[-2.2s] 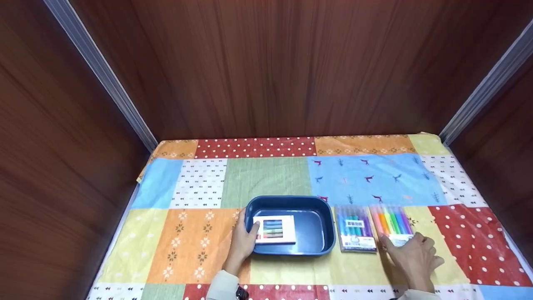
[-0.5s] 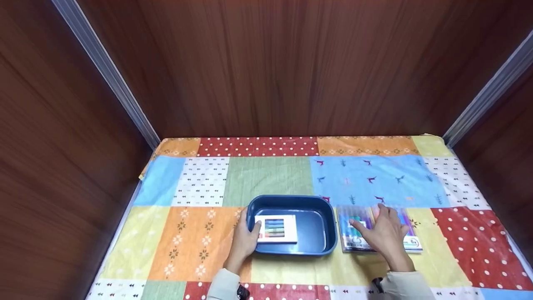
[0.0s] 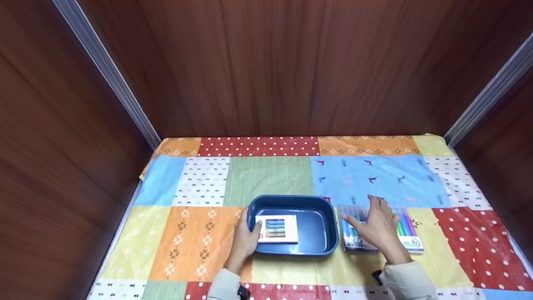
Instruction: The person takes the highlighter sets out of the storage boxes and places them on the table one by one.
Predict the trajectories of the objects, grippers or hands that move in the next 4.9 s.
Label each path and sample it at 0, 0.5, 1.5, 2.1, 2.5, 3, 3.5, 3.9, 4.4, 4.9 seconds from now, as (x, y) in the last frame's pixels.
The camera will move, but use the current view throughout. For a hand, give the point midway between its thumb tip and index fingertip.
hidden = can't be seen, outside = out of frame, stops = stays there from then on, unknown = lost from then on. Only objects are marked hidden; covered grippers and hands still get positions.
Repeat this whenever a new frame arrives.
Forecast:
right hand: (360, 202) (341, 196) (309, 210) (298, 218) (294, 221) (290, 223) (289, 227) (291, 229) (291, 226) (289, 224)

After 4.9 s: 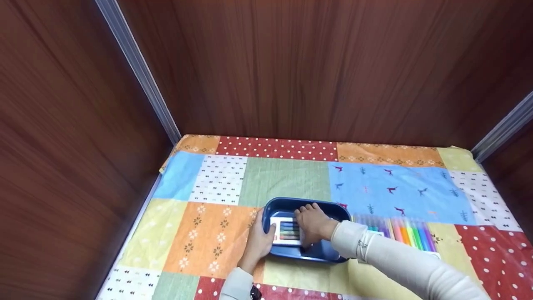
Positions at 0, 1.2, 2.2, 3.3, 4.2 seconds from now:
white box of pastel highlighters: (290, 232) (297, 226) (326, 215) (406, 196) (452, 214)
right hand: (304, 229) (313, 229) (341, 222) (416, 209) (459, 228)

